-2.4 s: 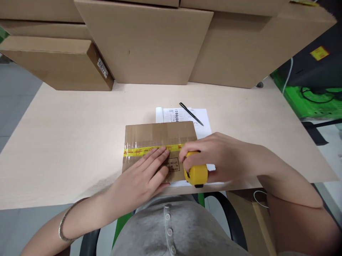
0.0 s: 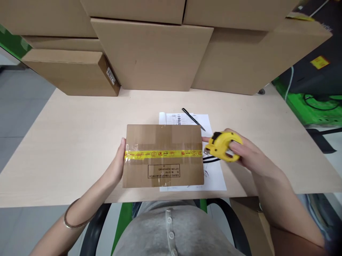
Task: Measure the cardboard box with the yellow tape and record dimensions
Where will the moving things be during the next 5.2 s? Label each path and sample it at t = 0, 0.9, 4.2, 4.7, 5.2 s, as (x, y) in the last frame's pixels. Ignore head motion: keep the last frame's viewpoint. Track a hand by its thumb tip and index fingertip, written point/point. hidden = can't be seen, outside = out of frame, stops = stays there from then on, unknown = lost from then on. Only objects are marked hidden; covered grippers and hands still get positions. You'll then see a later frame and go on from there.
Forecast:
small cardboard box with yellow tape: (164, 155) (165, 144) hidden hidden hidden
yellow tape measure: (223, 146) (165, 130) (175, 156) stops
black pen: (193, 119) hidden (192, 116) (217, 111) (217, 118)
left hand: (124, 139)/(143, 139) (106, 132)/(134, 131) unknown
right hand: (225, 146)/(218, 142) (160, 146)/(160, 124) (200, 124)/(205, 128) (195, 117)/(200, 119) (193, 121)/(200, 122)

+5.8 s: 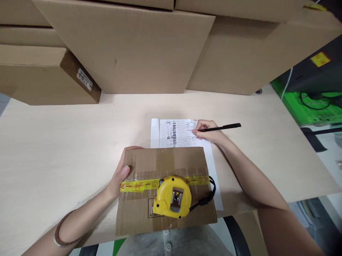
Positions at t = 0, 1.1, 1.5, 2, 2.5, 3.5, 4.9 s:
yellow tape measure: (173, 197) (173, 197) (173, 197) (173, 197) (173, 197) (173, 197) (206, 178)
black pen: (218, 128) (220, 127) (220, 127) (221, 127) (221, 127) (187, 126) (188, 129)
left hand: (130, 165)/(140, 150) (127, 165)/(139, 152) (127, 165)/(139, 152) (127, 166)/(140, 152) (127, 166)/(138, 151) (130, 163)/(139, 148) (123, 175)/(134, 163)
right hand: (191, 133)/(199, 133) (192, 133)/(200, 132) (192, 133)/(200, 131) (193, 132)/(201, 131) (194, 133)/(201, 131) (189, 135)/(203, 140) (198, 191)/(194, 174)

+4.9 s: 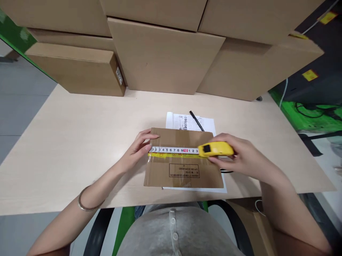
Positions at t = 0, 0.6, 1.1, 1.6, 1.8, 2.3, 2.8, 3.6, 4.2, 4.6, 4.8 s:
small cardboard box with yellow tape: (183, 157) (183, 158) (183, 158) (185, 158) (183, 157) (184, 158) (185, 157) (185, 157) (189, 142) (187, 146) (186, 146)
yellow tape measure: (216, 149) (239, 152) (154, 150) (220, 191) (216, 181) (206, 119) (206, 118) (238, 144) (250, 183) (252, 154) (174, 134)
left hand: (149, 145)/(157, 138) (149, 145)/(156, 137) (136, 135)/(153, 133) (198, 200)/(200, 165) (193, 192)/(192, 169) (181, 183)/(215, 186) (180, 182)/(216, 185) (143, 141)/(147, 126) (145, 146)/(148, 126) (129, 148)/(153, 128) (122, 135)/(156, 132)
right hand: (210, 160)/(207, 147) (231, 160)/(230, 148) (164, 149)/(149, 146) (223, 193)/(217, 191) (221, 182)/(211, 181) (208, 124)/(200, 118) (209, 123)/(201, 116) (234, 149)/(239, 146) (250, 197)/(254, 183) (242, 170)/(242, 149) (179, 154)/(178, 134)

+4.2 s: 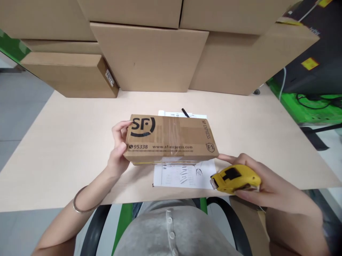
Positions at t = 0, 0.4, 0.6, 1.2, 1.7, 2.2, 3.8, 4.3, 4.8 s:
small cardboard box with yellow tape: (171, 139) (168, 143) (168, 143) (167, 143) (168, 143) (170, 143) (166, 159) stops
yellow tape measure: (236, 179) (229, 149) (151, 132) (223, 135) (236, 139) (177, 137) (165, 163) stops
black pen: (186, 114) (186, 114) (186, 114) (186, 114) (186, 114) (186, 114) (189, 117) (214, 117) (214, 116)
left hand: (122, 144)/(129, 125) (105, 147)/(134, 127) (101, 134)/(137, 130) (128, 138)/(135, 133) (127, 137)/(135, 133) (127, 138)/(137, 133) (137, 135)/(145, 132) unknown
right hand: (233, 192)/(237, 178) (216, 164)/(216, 144) (148, 150)/(152, 132) (215, 147)/(215, 135) (227, 150)/(229, 137) (175, 151)/(174, 135) (192, 124)/(202, 128) (190, 121)/(197, 122) (190, 121)/(198, 123)

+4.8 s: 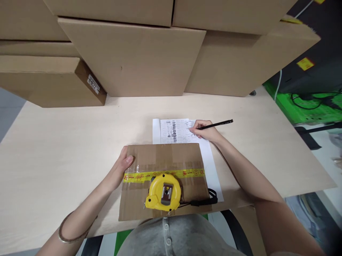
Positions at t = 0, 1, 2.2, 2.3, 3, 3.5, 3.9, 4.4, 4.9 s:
yellow tape measure: (164, 192) (164, 192) (164, 192) (164, 192) (164, 192) (164, 192) (164, 192) (165, 195) (130, 173)
black pen: (213, 125) (214, 125) (216, 126) (216, 125) (217, 124) (216, 121) (185, 128) (179, 133) (179, 133)
right hand: (188, 130)/(196, 132) (190, 130)/(197, 132) (192, 129)/(200, 132) (192, 129)/(199, 132) (193, 130)/(200, 131) (193, 129)/(201, 131) (185, 137)/(199, 141) (161, 224)/(158, 182) (133, 186)/(116, 167)

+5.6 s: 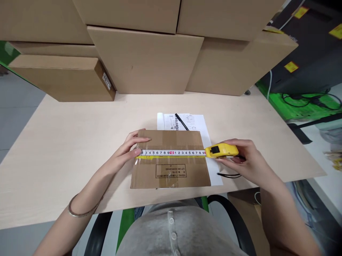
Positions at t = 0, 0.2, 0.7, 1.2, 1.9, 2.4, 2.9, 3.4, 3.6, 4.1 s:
small cardboard box with yellow tape: (170, 158) (171, 158) (172, 159) (170, 159) (172, 158) (172, 159) (173, 158) (174, 156) (176, 141) (177, 146)
yellow tape measure: (222, 151) (222, 149) (149, 150) (201, 181) (192, 117) (192, 121) (207, 180) (236, 146) (249, 166) (250, 146)
left hand: (140, 148)/(147, 141) (140, 149)/(148, 140) (139, 171)/(147, 137) (182, 196)/(177, 181) (172, 185)/(201, 186) (172, 183)/(199, 186) (176, 199)/(202, 203) (127, 139)/(146, 126) (122, 146)/(138, 126) (126, 147)/(144, 130)
right hand: (220, 159)/(226, 145) (219, 160)/(222, 141) (160, 151)/(141, 145) (209, 182)/(196, 185) (195, 118)/(186, 116) (199, 122)/(184, 124) (213, 183)/(201, 176) (227, 153)/(223, 144) (242, 180)/(241, 164) (238, 159)/(238, 134)

